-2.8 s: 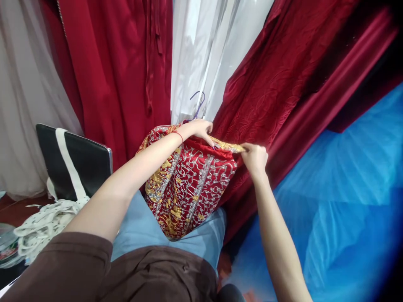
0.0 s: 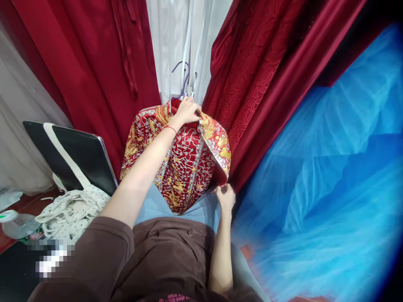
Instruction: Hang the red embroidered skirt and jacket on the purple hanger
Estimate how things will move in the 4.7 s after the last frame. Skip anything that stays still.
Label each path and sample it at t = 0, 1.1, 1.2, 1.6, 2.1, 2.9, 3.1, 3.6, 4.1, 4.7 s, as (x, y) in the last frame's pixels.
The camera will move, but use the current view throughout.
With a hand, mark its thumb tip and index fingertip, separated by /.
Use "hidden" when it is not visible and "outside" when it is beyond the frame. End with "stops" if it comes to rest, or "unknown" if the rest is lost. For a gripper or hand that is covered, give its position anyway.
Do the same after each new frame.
red embroidered jacket: (179, 136) (182, 146) (180, 147) (174, 150) (170, 145) (177, 148) (176, 149) (174, 144) (175, 146) (179, 141)
left hand: (198, 117)/(199, 115) (194, 114)/(197, 107) (187, 109)/(190, 100) (168, 104)/(165, 105) (160, 92)/(160, 95) (161, 122)/(154, 112) (156, 121)/(150, 116) (153, 112)/(145, 120) (154, 125)/(146, 120) (162, 187)/(162, 189)
right hand: (219, 186)/(220, 187) (197, 155)/(201, 151) (198, 147)/(203, 143) (201, 108)/(198, 111) (212, 89)/(215, 98) (188, 151)/(193, 151) (194, 151)/(196, 151) (178, 143)/(176, 146) (177, 158)/(175, 157) (180, 188)/(181, 190)

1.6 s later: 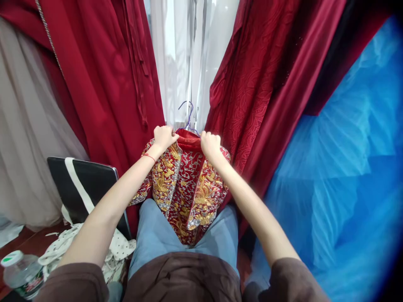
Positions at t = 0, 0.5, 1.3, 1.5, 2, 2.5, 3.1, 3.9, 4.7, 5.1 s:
red embroidered jacket: (183, 174) (178, 171) (185, 172) (184, 173) (183, 170) (183, 171) (185, 164) stops
left hand: (175, 134)/(173, 134) (169, 124)/(168, 126) (169, 149)/(163, 140) (164, 149)/(159, 144) (163, 143)/(156, 149) (164, 153)/(157, 149) (170, 214)/(170, 216) (186, 224)/(183, 225) (183, 218)/(181, 221) (184, 218)/(183, 221)
right hand: (205, 136)/(203, 138) (214, 120)/(217, 127) (195, 175)/(201, 174) (202, 174)/(203, 174) (187, 169)/(185, 172) (186, 182)/(183, 182) (189, 214)/(190, 216) unknown

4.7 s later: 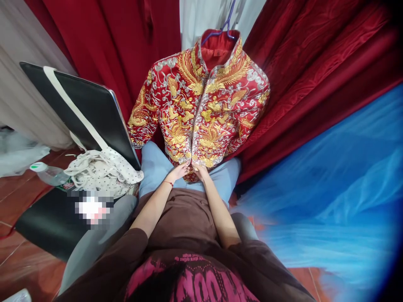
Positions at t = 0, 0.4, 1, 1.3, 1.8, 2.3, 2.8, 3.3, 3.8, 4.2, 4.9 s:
right hand: (192, 163)/(194, 159) (191, 162)/(194, 165) (191, 158)/(195, 165) (192, 160)/(196, 167) (192, 162)/(196, 166) (185, 163)/(186, 165) (188, 165)/(187, 166) (192, 165)/(193, 168) (192, 161)/(195, 166) (193, 164)/(194, 168) (196, 163)/(195, 164)

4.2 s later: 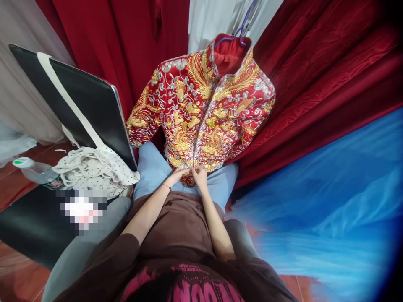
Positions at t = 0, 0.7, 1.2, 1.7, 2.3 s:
left hand: (191, 170)/(191, 166) (192, 171)/(192, 166) (191, 168)/(189, 164) (198, 157)/(192, 160) (205, 123)/(203, 119)
right hand: (192, 168)/(193, 171) (195, 167)/(194, 167) (205, 125)/(204, 127) (209, 114)/(206, 115) (211, 104)/(209, 108)

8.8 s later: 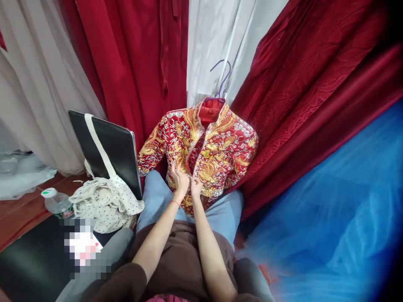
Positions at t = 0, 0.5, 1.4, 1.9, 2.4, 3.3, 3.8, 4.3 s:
red embroidered jacket: (200, 149) (198, 152) (204, 146) (206, 144) (222, 160) (264, 165) (287, 202) (212, 179)
left hand: (182, 170)/(179, 162) (185, 174)/(184, 178) (168, 135)/(164, 138) unknown
right hand: (192, 178)/(190, 181) (190, 191)/(188, 192) (190, 116)/(190, 98) (196, 108)/(197, 98) (216, 110)/(213, 97) (353, 132)/(332, 151) (368, 193)/(324, 192) (195, 138)/(182, 147)

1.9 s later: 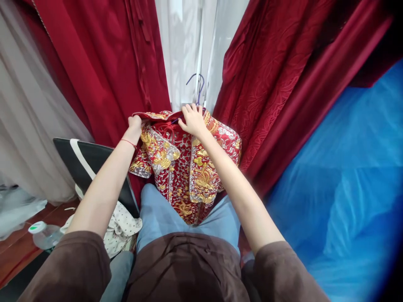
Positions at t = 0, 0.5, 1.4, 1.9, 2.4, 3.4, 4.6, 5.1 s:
red embroidered jacket: (195, 151) (212, 164) (250, 164) (266, 195) (207, 184) (181, 177) (172, 161) (139, 134)
right hand: (179, 119)/(180, 110) (198, 119)/(194, 107) (317, 123)/(304, 142) (330, 178)/(299, 183) (180, 148)/(171, 158) (190, 158)/(188, 156) (166, 156)/(172, 128) (150, 130)/(150, 130)

